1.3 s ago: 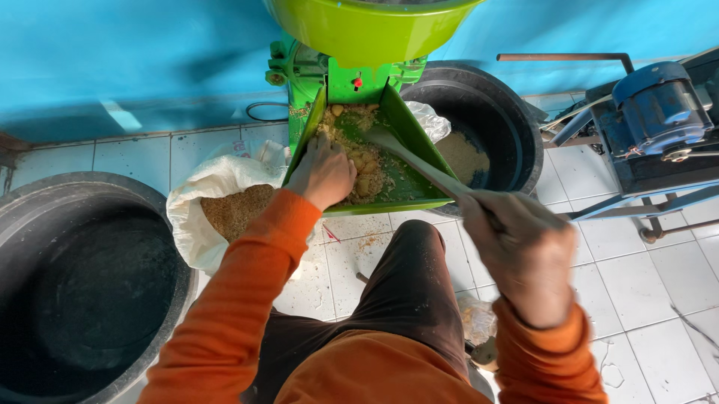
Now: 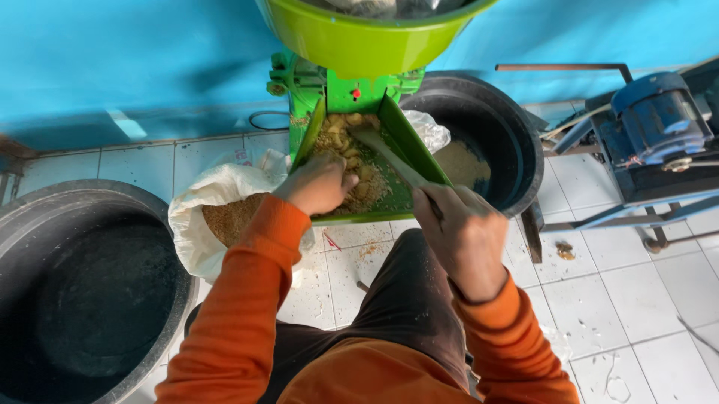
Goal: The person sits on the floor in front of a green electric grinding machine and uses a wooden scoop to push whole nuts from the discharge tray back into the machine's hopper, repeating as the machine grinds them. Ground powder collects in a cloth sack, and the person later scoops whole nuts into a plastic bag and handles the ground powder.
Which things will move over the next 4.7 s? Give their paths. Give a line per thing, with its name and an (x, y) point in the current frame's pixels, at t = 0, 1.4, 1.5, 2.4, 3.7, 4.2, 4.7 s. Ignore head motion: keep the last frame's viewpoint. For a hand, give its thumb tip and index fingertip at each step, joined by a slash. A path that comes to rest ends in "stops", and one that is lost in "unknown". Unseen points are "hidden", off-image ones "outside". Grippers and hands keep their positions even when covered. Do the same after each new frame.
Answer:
long wooden spatula: (400, 168) (375, 166) (370, 164) (418, 164) (396, 152) (398, 170) (372, 164)
left hand: (356, 176)/(339, 172) (344, 178)/(331, 190) (346, 177)/(333, 187) (344, 181)/(338, 177) (345, 180)/(337, 181) (345, 178)/(339, 180) (343, 176)/(329, 191)
right hand: (417, 189)/(422, 186) (381, 187)/(387, 181) (377, 187)/(382, 175) (448, 188)/(455, 189) (413, 164)/(419, 166) (413, 190)/(422, 187) (381, 186)/(390, 183)

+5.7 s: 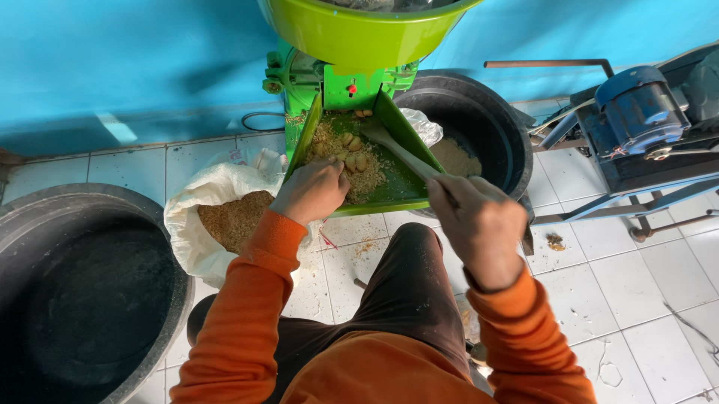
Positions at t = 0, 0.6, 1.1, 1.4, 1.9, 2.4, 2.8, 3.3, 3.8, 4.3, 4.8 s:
long wooden spatula: (412, 162) (392, 143) (389, 152) (371, 162) (385, 161) (378, 144) (446, 173) (429, 172) (396, 153) (389, 160) (376, 149)
right hand: (432, 177)/(437, 177) (408, 159)/(414, 159) (409, 156)/(418, 156) (388, 185)/(396, 181) (396, 178)/(404, 179) (387, 165)/(394, 166) (494, 194)/(500, 190) (450, 185)/(459, 185) (410, 176)/(417, 175) (411, 177)/(418, 176) (387, 169)/(394, 168)

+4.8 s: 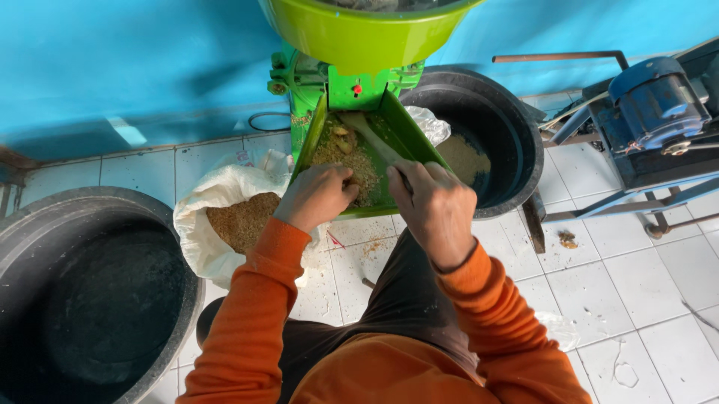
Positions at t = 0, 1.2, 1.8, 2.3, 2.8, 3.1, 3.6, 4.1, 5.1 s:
long wooden spatula: (382, 149) (446, 160) (506, 172) (531, 176) (534, 190) (522, 196) (513, 199) (514, 198) (500, 202)
pile of nuts and crushed grain: (343, 149) (355, 160) (353, 160) (349, 136) (335, 131) (337, 134) (341, 149) (349, 145) (336, 147)
left hand: (354, 185)/(347, 180) (341, 153)/(341, 145) (334, 179)/(344, 182) (363, 187)/(372, 179) (365, 186)/(393, 172) (378, 191)/(399, 183) (314, 196)/(304, 198) (311, 176)/(308, 175) (297, 215)/(288, 218)
right hand: (393, 170)/(401, 169) (498, 178)/(500, 175) (593, 188)/(599, 186) (641, 202)/(634, 212) (672, 231)/(660, 243) (673, 237)/(656, 246) (655, 230)/(638, 246) (655, 226)/(643, 238) (629, 228)/(622, 242)

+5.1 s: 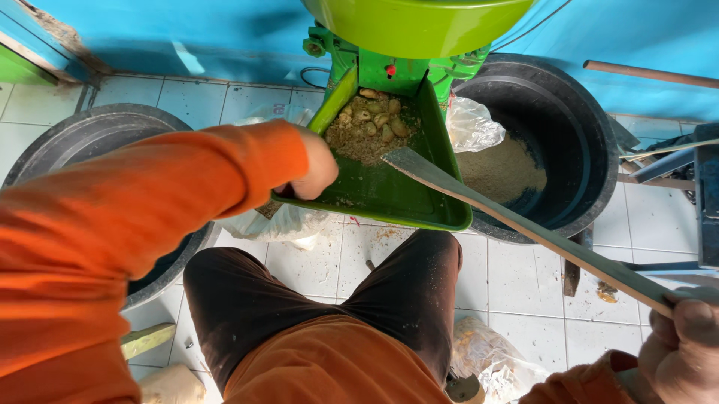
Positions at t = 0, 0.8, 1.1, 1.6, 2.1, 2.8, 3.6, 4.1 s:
long wooden spatula: (534, 232) (466, 205) (435, 174) (425, 170) (420, 138) (418, 155) (448, 189) (430, 158)
pile of nuts and crushed grain: (366, 126) (371, 123) (374, 119) (378, 114) stops
left hand: (306, 186)/(298, 186) (347, 170)/(344, 169) (363, 172)/(363, 156) (373, 170)/(369, 152) (375, 167)/(369, 150) (376, 166)/(373, 143) (373, 167)/(371, 147) (373, 166)/(371, 149)
right hand: (679, 313)/(664, 324) (503, 246)/(517, 247) (471, 217)/(486, 225) (447, 191)/(458, 199) (447, 154)/(460, 173) (440, 164)/(449, 176) (478, 213)/(486, 221) (448, 196)/(459, 197)

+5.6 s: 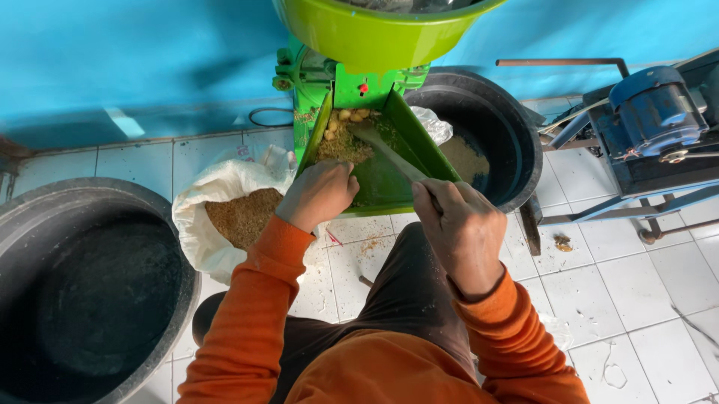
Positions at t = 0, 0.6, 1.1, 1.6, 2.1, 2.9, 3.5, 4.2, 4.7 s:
long wooden spatula: (399, 164) (398, 155) (421, 173) (390, 170) (393, 161) (379, 149) (439, 205) (376, 162) (376, 154)
pile of nuts and crushed grain: (345, 136) (343, 134) (343, 136) (348, 130) (349, 134) (347, 136) (351, 130) (355, 122) (358, 122)
left hand: (352, 177)/(343, 180) (350, 176)/(344, 174) (351, 178)/(341, 186) (354, 177)/(336, 193) (353, 177)/(337, 191) (352, 177)/(339, 189) (328, 146)/(328, 145) (319, 147)/(322, 124) (329, 156)/(329, 134)
right hand: (413, 182)/(421, 183) (416, 179)/(423, 178) (456, 200)/(465, 199) (414, 191)/(423, 192) (402, 182)/(411, 184) (399, 179)/(409, 176) (493, 229)/(504, 225) (392, 188)/(405, 191) (392, 178)/(402, 178)

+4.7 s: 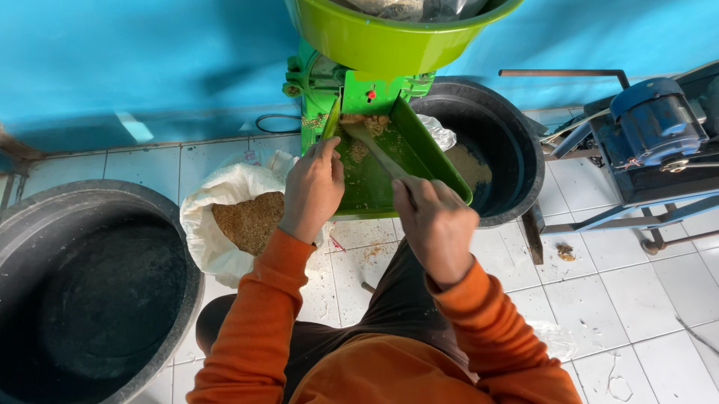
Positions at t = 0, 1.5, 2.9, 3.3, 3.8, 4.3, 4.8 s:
long wooden spatula: (382, 158) (417, 171) (485, 204) (465, 177) (416, 173) (395, 155) (411, 151)
left hand: (335, 161)/(336, 140) (372, 184)/(348, 200) (374, 186)/(347, 202) (365, 167)/(349, 169) (364, 190)/(359, 190) (362, 191)/(355, 193) (360, 188)/(349, 195)
right hand: (398, 182)/(407, 182) (448, 201)/(460, 201) (539, 218)/(555, 233) (508, 186)/(519, 192) (443, 182)/(453, 189) (406, 186)/(421, 181) (432, 180)/(443, 176)

